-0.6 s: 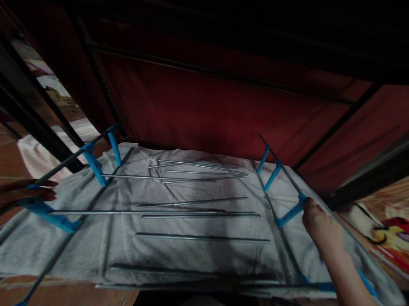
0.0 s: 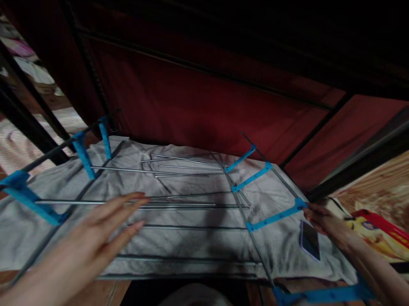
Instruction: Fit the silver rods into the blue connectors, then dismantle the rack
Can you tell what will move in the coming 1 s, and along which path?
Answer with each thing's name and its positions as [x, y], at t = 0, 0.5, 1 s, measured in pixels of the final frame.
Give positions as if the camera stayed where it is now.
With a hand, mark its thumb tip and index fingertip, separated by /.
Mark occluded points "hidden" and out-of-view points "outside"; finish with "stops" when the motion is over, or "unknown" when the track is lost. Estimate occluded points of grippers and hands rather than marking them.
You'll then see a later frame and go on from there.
left hand: [151, 237]/[162, 210] [196, 230]/[203, 219] [188, 202]/[194, 200]

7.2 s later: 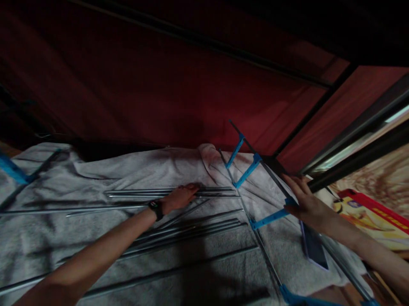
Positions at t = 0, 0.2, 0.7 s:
silver rod: [173, 195] [169, 197] [163, 196]
left hand: [194, 197]/[201, 191] [204, 194]/[207, 190] [204, 192]/[208, 192]
right hand: [286, 202]/[282, 175] [277, 204]/[262, 186] [228, 191]/[225, 184]

